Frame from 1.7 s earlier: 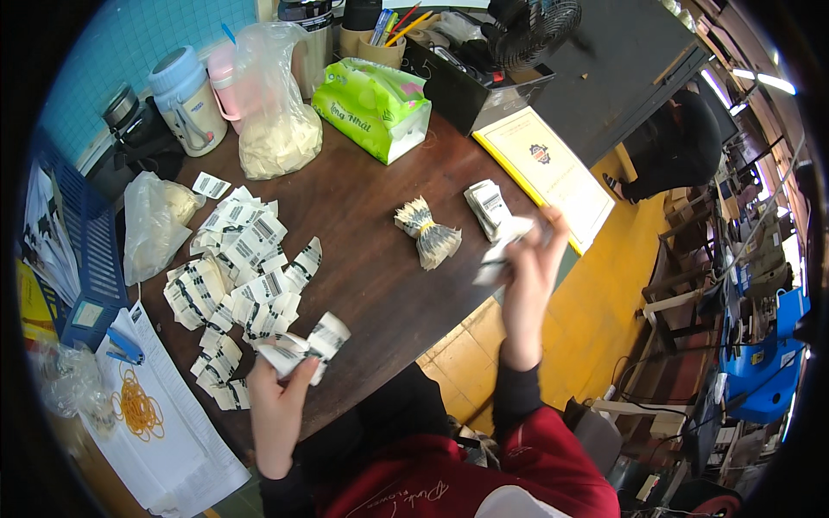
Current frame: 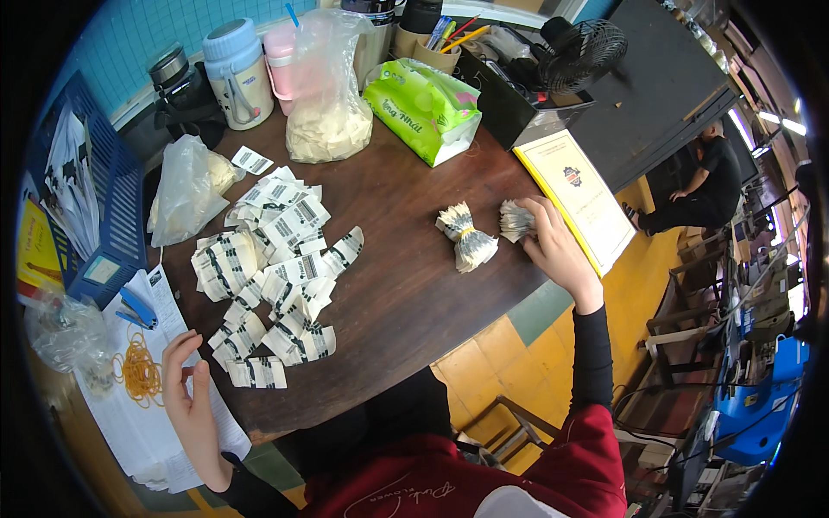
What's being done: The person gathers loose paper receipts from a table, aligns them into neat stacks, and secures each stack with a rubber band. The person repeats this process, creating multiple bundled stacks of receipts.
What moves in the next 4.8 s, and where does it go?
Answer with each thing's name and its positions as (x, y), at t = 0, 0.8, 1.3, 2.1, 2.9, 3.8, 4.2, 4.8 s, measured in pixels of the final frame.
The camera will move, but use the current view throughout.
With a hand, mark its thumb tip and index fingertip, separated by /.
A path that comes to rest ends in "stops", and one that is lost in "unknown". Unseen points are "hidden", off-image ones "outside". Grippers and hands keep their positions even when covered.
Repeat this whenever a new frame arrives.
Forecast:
stack of paper receipts: (517, 220) (537, 212) (404, 330) (422, 327) (264, 398) (169, 441) (244, 396) (375, 390)
yellow rubber band: hidden hidden hidden hidden hidden (175, 364) (290, 415) hidden
left hand: (199, 363)/(196, 342) (212, 365)/(203, 339) (426, 363)/(406, 289) (413, 345)/(402, 295) (289, 405)/(271, 370) (181, 448)/(188, 406) (276, 395)/(268, 360) (368, 373)/(373, 341)
right hand: (532, 239)/(519, 204) (548, 231)/(557, 190) (434, 335)/(410, 301) (432, 338)/(415, 304) (386, 405)/(359, 326) (170, 356)/(156, 331) (288, 459)/(245, 271) (376, 363)/(370, 256)

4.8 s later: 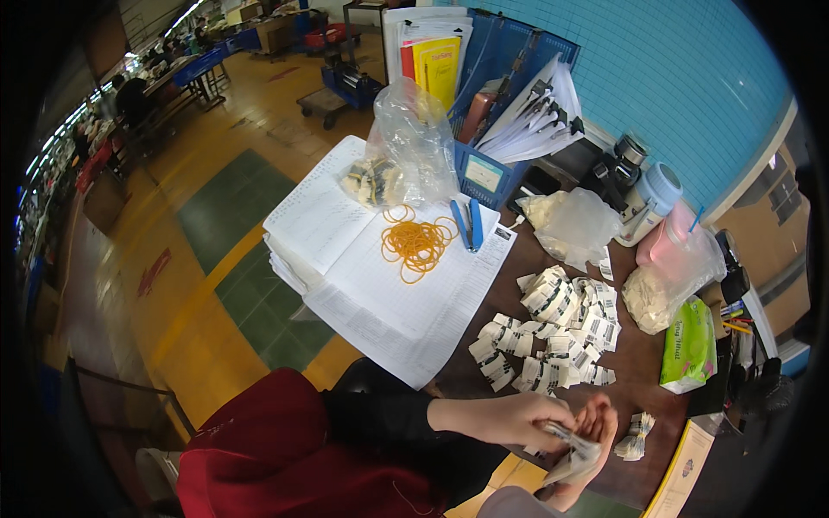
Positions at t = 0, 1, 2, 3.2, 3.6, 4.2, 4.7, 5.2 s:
stack of paper receipts: (571, 455) (566, 429) (672, 462) (660, 433) (669, 450) (581, 448) stops
yellow rubber band: hidden (579, 429) hidden hidden (665, 460) (565, 450) (558, 451) (555, 451)
left hand: (557, 443)/(569, 432) (540, 443)/(564, 419) (534, 410)/(558, 378) (494, 370)/(504, 368) (521, 402)/(530, 400) (553, 452)/(580, 430) (550, 453)/(574, 444) (543, 449)/(565, 442)
right hand: (584, 444)/(609, 394) (572, 433)/(616, 402) (653, 487)/(675, 483) (647, 449)/(670, 436) (653, 460)/(667, 461) (573, 471)/(577, 466) (555, 469)/(567, 458) (556, 463)/(571, 454)

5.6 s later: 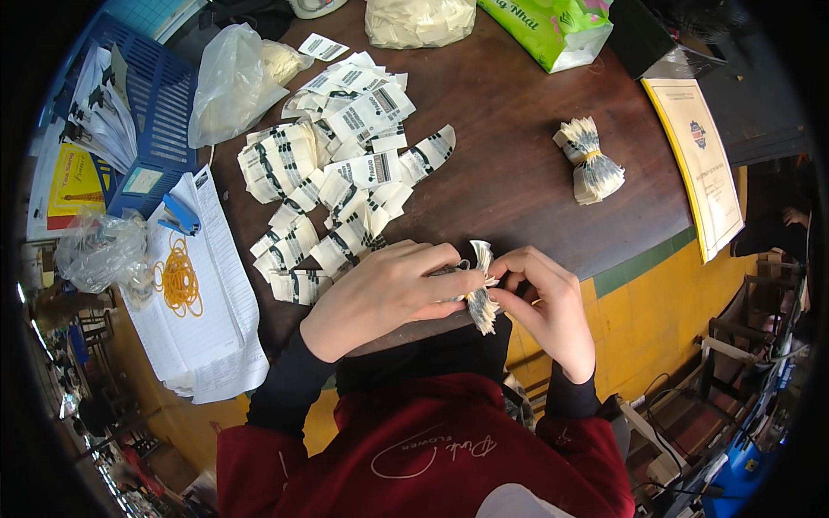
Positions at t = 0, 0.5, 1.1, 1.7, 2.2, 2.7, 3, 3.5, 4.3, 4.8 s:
stack of paper receipts: (479, 289) (477, 288) (471, 289) (428, 277) (701, 177) (638, 148) (649, 162) stops
yellow rubber band: (483, 285) (482, 285) (457, 284) (425, 282) hidden hidden hidden hidden hidden hidden
thick stack of paper receipts: (278, 161) (278, 161) (278, 161) (278, 161) (278, 161) (278, 161) (278, 161) (282, 182) (332, 270) (378, 302)
left hand: (451, 305)/(468, 281) (442, 311)/(457, 290) (433, 278)/(459, 277) (397, 302)/(421, 261) (266, 300)/(265, 299) (279, 285)/(272, 266) (288, 284)/(283, 266) (288, 294)/(280, 282) (284, 329)/(258, 255) (363, 305)/(360, 278)
right hand: (492, 294)/(498, 276) (495, 287)/(496, 281) (502, 282)/(499, 275) (467, 352)/(470, 267) (684, 204)/(711, 186) (588, 162)/(583, 127) (538, 142)/(526, 106) (305, 194)/(274, 162) (341, 286)/(316, 243) (394, 313)/(396, 284)

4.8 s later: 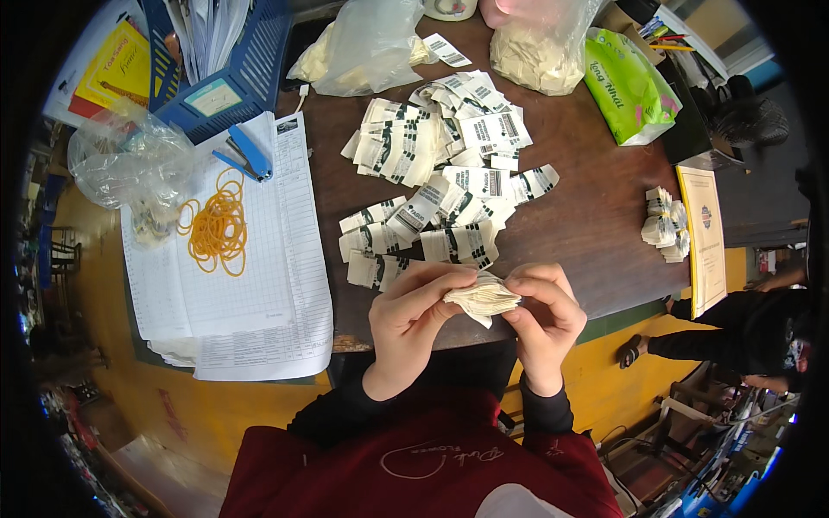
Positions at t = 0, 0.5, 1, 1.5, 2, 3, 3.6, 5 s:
thick stack of paper receipts: (482, 299) (477, 302) (476, 300) (481, 278) (473, 277) (392, 249) (499, 261) (500, 300)
left hand: (464, 300)/(470, 274) (464, 304)/(465, 282) (460, 299)/(464, 281) (461, 287)/(468, 265) (443, 292)/(455, 274) (359, 258)/(355, 239) (484, 255)/(482, 230) (484, 310)/(490, 271)
right hand: (489, 312)/(504, 285) (487, 316)/(502, 298) (486, 312)/(501, 298) (504, 285)/(510, 275) (488, 294)/(510, 284) (545, 279)/(558, 266) (511, 281)/(522, 253) (503, 329)/(512, 270)

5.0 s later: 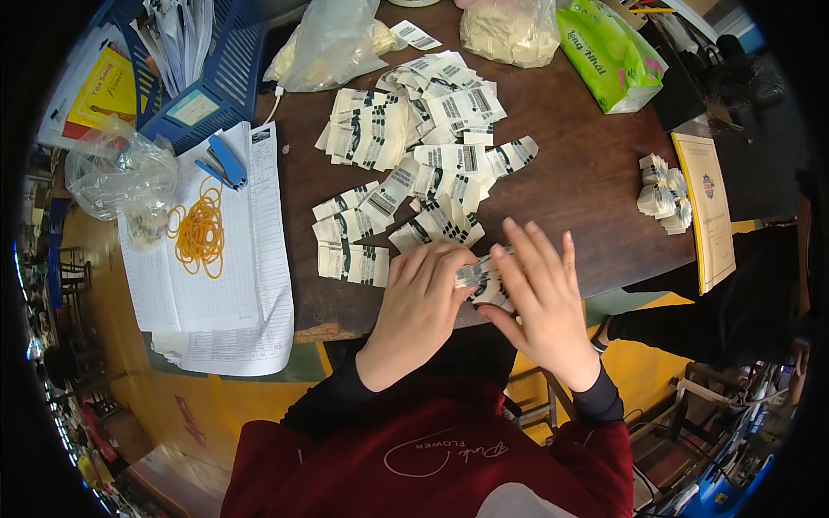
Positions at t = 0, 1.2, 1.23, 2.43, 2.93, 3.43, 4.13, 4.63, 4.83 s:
thick stack of paper receipts: (484, 281) (491, 296) (492, 295) (302, 240) (319, 237) (313, 242) (368, 262) (298, 249) (315, 244)
thin bunch of paper receipts: hidden hidden hidden (330, 128) (359, 140) (427, 77) (433, 239) (486, 238) (507, 274)
left hand: (470, 293)/(470, 251) (471, 309)/(480, 269) (471, 308)/(480, 268) (293, 228)/(320, 198) (309, 211)/(335, 197) (340, 237)/(329, 219) (424, 244)/(392, 225) (352, 216)/(328, 222) (373, 217)/(352, 219)
right hand: (491, 313)/(494, 248) (511, 303)/(493, 264) (512, 301)/(493, 262) (342, 241)/(346, 232) (369, 118)/(363, 103) (457, 46)/(453, 38) (461, 243)/(460, 223) (510, 235)/(514, 218) (516, 262)/(515, 240)

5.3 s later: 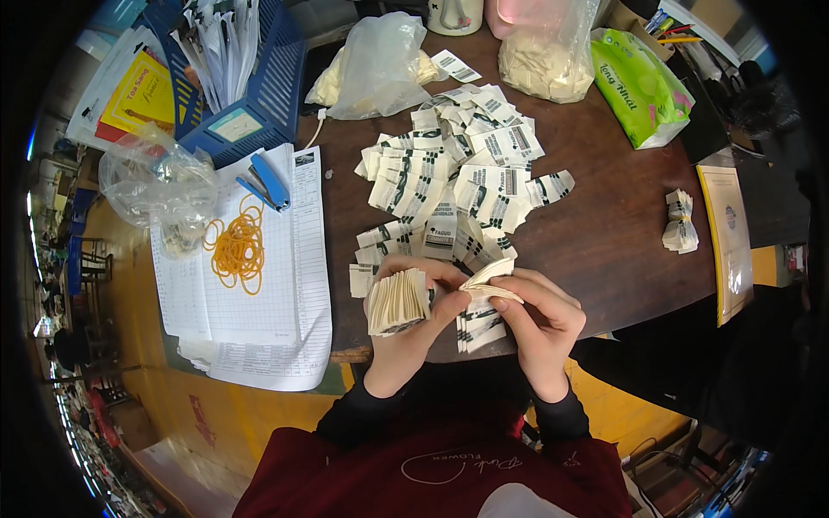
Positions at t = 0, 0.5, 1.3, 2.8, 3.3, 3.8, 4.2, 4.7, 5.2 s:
thick stack of paper receipts: (399, 302) (399, 310) (435, 298) (443, 294) (489, 314) (507, 346) (505, 359) (452, 346) (444, 337)
thin bunch of paper receipts: (483, 304) (471, 310) (509, 305) (570, 299) hidden hidden hidden hidden hidden
left hand: (467, 297)/(446, 281) (457, 295)/(426, 285) (488, 299)/(470, 279) (473, 306)/(491, 279) (504, 322)/(517, 283) (533, 373)/(536, 331) (505, 372)/(479, 312) (461, 364)/(396, 311) (467, 371)/(464, 309)
right hand: (489, 299)/(495, 279) (488, 304)/(493, 288) (517, 293)/(534, 271) (561, 292)/(563, 264) (518, 296)/(525, 240) (518, 367)/(516, 323) (499, 387)/(492, 386) (470, 389)/(471, 397) (436, 406)/(458, 392)

